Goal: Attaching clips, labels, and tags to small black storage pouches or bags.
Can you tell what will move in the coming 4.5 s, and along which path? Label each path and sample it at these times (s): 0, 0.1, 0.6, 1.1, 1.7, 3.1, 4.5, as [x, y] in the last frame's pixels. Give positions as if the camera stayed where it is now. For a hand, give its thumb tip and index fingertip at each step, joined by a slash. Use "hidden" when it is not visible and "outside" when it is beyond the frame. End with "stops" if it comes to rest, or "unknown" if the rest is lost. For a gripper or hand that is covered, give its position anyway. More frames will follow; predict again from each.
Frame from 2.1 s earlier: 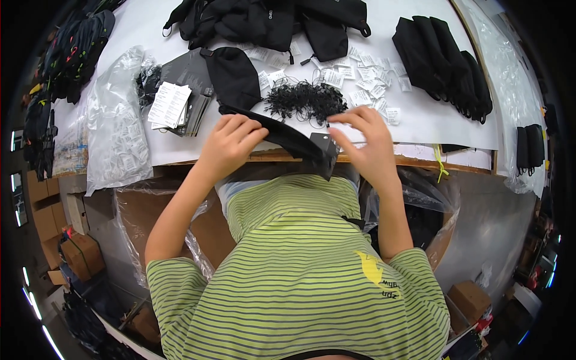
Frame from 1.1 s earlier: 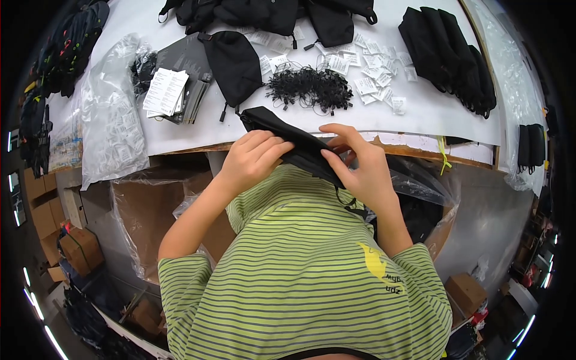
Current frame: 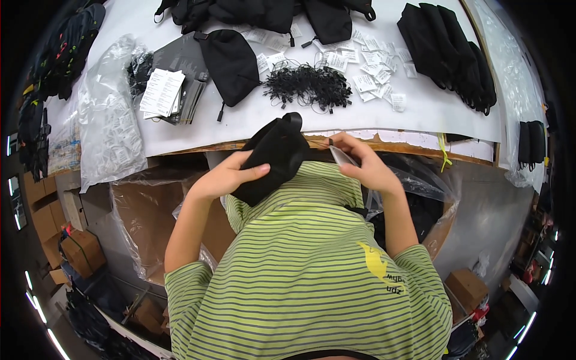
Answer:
black zippered pouch: [270, 162] [262, 164] [296, 170] [307, 163] [313, 165] [292, 97] [264, 109]
black and white hang tag set: [343, 157] [359, 148] [387, 101] [381, 98] hidden hidden hidden
left hand: [269, 168]/[274, 162] [264, 163]/[265, 156] [304, 193]/[297, 184] [299, 179]/[293, 169] [305, 175]/[304, 167] [278, 106]/[270, 85] [259, 90]/[262, 80]
right hand: [332, 177]/[327, 143] [346, 167]/[345, 133] [393, 89]/[384, 97] [386, 94]/[381, 106] [324, 184]/[326, 172] [330, 140]/[334, 129] [312, 154]/[317, 152]

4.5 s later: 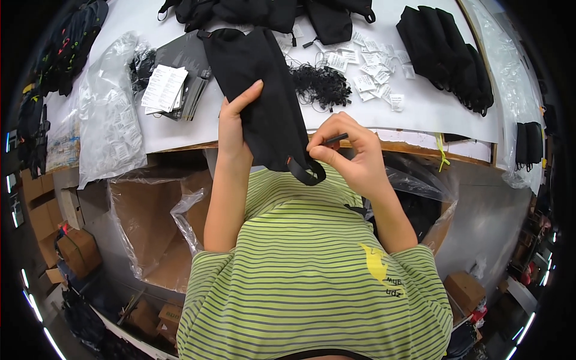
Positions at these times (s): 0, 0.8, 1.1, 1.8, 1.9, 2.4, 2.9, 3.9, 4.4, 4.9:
black zippered pouch: [266, 103] [294, 136] [309, 149] [325, 180] [349, 159] [471, 50] [458, 48] stops
black and white hang tag set: [165, 87] [165, 87] [165, 87] [165, 87] [165, 87] [165, 87] [163, 86] [259, 194] [263, 197] [266, 137]
black string tag fastener: hidden hidden hidden hidden hidden hidden hidden [306, 44] [302, 22] [291, 89]
left hand: [261, 87]/[264, 78] [264, 135]/[227, 90] [273, 165]/[282, 130] [275, 178]/[289, 165] [259, 159]/[270, 141] [176, 114]/[159, 98] [169, 108]/[163, 102] [254, 199]/[253, 185] [266, 204]/[271, 188] [263, 132]/[260, 114]
right hand: [312, 149]/[317, 147] [326, 145]/[320, 117] [346, 137]/[339, 121] [361, 151]/[357, 144] [386, 142]/[380, 131] [473, 60]/[478, 50] [407, 62]/[410, 56] [311, 19]/[315, 19] [309, 6]/outside [297, 87]/[296, 64]

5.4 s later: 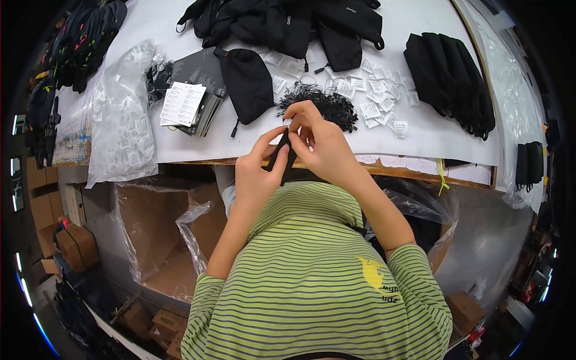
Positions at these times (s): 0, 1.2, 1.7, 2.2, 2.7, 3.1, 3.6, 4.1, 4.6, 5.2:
black zippered pouch: [247, 84] [242, 62] [299, 109] [293, 106] [289, 110] [283, 110] [283, 117] stops
black and white hang tag set: [282, 155] [332, 166] [348, 171] [346, 159] [315, 179] [304, 163] [300, 179] [298, 182] [303, 183] [309, 179]
black string tag fastener: [288, 128] [334, 133] [354, 152] [342, 144] [309, 157] [301, 154] [300, 170] [294, 164] [309, 165] [309, 167]
left hand: [285, 149]/[282, 129] [230, 87]/[224, 85] [275, 84]/[276, 81] [313, 153]/[321, 147] [301, 155]/[300, 148] [272, 147]/[272, 143] [288, 153]/[294, 156] [285, 160]/[291, 163] [303, 165]/[300, 169] [305, 168]/[298, 168]
right hand: [292, 137]/[290, 118] [346, 137]/[341, 144] [360, 162]/[354, 166] [349, 150]/[345, 149] [314, 160]/[314, 154] [326, 153]/[330, 148] [310, 181]/[317, 173] [298, 176]/[304, 171] [314, 161]/[311, 164] [313, 165]/[313, 167]

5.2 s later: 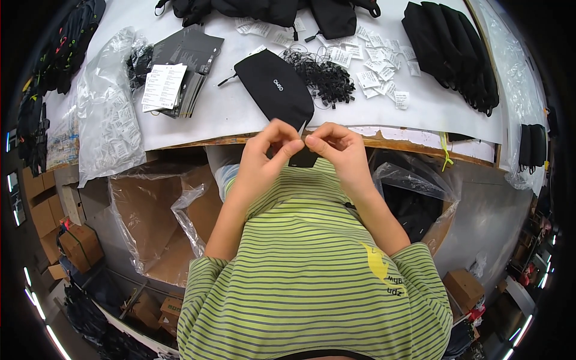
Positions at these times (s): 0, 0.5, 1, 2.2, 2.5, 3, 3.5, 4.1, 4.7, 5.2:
black zippered pouch: [274, 88] [273, 90] [271, 89] [293, 122] [288, 125] [293, 131] [287, 152] [270, 149] [280, 181] [281, 174]
black and white hang tag set: [303, 156] [302, 160] [299, 162] [324, 156] [325, 160] [323, 160] [323, 152] [323, 143] [367, 96] [354, 80]
black string tag fastener: [304, 141] [299, 148] [296, 149] hidden hidden hidden hidden [312, 129] [350, 129] [353, 123]
left hand: [299, 143]/[293, 143] [296, 152]/[294, 149] [289, 155]/[287, 153] [271, 121]/[275, 112] [269, 141]/[276, 128] [281, 144]/[285, 134] [285, 180]/[286, 165] [255, 160]/[261, 149] [274, 190]/[276, 188] [268, 178]/[261, 171]
right hand: [308, 140]/[309, 141] [302, 149]/[304, 151] [301, 147]/[301, 148] [311, 118]/[303, 111] [308, 121]/[304, 116] [309, 121]/[307, 118] [294, 133]/[291, 128] [321, 155]/[323, 139] [373, 87]/[354, 93] [360, 71]/[354, 84]

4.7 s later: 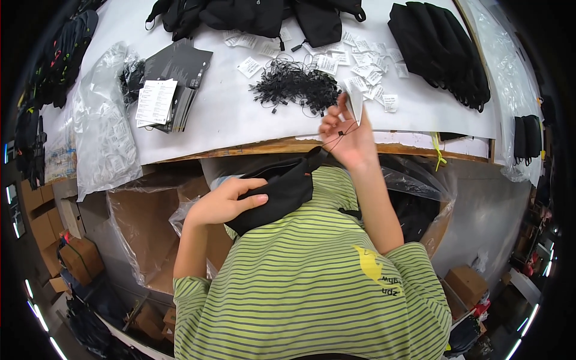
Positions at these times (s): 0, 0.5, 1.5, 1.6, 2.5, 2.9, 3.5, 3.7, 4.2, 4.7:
black zippered pouch: [273, 191] [273, 184] [308, 194] [307, 199] [305, 141] [290, 111] [270, 108] [267, 104] [275, 110] [292, 131]
black and white hang tag set: [355, 102] [340, 88] hidden hidden hidden hidden hidden hidden hidden hidden
left hand: [267, 200]/[269, 198] [260, 189]/[253, 182] [289, 195]/[296, 185] [289, 199]/[292, 188] [254, 57]/[246, 52] [269, 107]/[249, 85] [265, 122]/[269, 104] [269, 115]/[267, 99] [275, 114]/[273, 102] [294, 123]/[292, 112]
right hand: [361, 92]/[342, 99] [345, 78]/[340, 91] [311, 182]/[311, 176] [309, 186]/[308, 181] [335, 163]/[329, 153] [323, 137]/[316, 125] [303, 136]/[300, 121] [303, 138]/[306, 124] [335, 115]/[330, 119] [334, 98]/[335, 93]

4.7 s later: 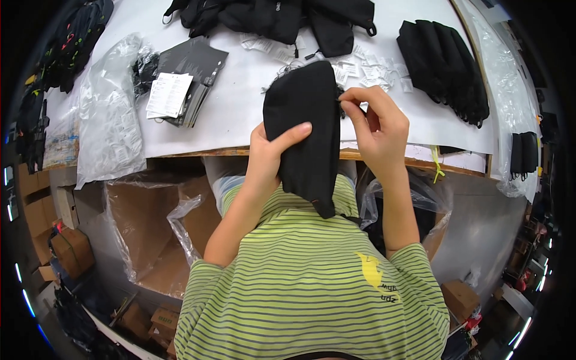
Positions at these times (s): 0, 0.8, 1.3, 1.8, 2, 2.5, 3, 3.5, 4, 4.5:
black zippered pouch: [304, 133] [304, 136] [275, 116] [298, 115] [298, 141] [321, 167] [506, 67] [483, 83] [476, 82] [476, 82]
black and white hang tag set: [169, 94] [169, 94] [169, 94] [169, 94] [169, 94] [169, 94] [169, 94] [169, 94] [151, 96] [179, 108]
black string tag fastener: hidden hidden hidden hidden hidden hidden hidden hidden [323, 118] [347, 81]
left hand: [307, 125]/[304, 116] [299, 127]/[299, 114] [261, 95]/[268, 89] [248, 113]/[239, 93] [262, 139]/[238, 95] [269, 172]/[279, 149] [157, 114]/[135, 107] [168, 108]/[145, 99] [144, 107]/[136, 110] [176, 111]/[164, 105]
right hand: [346, 104]/[348, 100] [353, 89]/[355, 86] [314, 166]/[314, 155] [328, 152]/[319, 116] [340, 147]/[331, 112] [365, 159]/[352, 147] [510, 86]/[514, 83] [475, 69]/[482, 66] [321, 123]/[324, 118] [350, 83]/[355, 83]

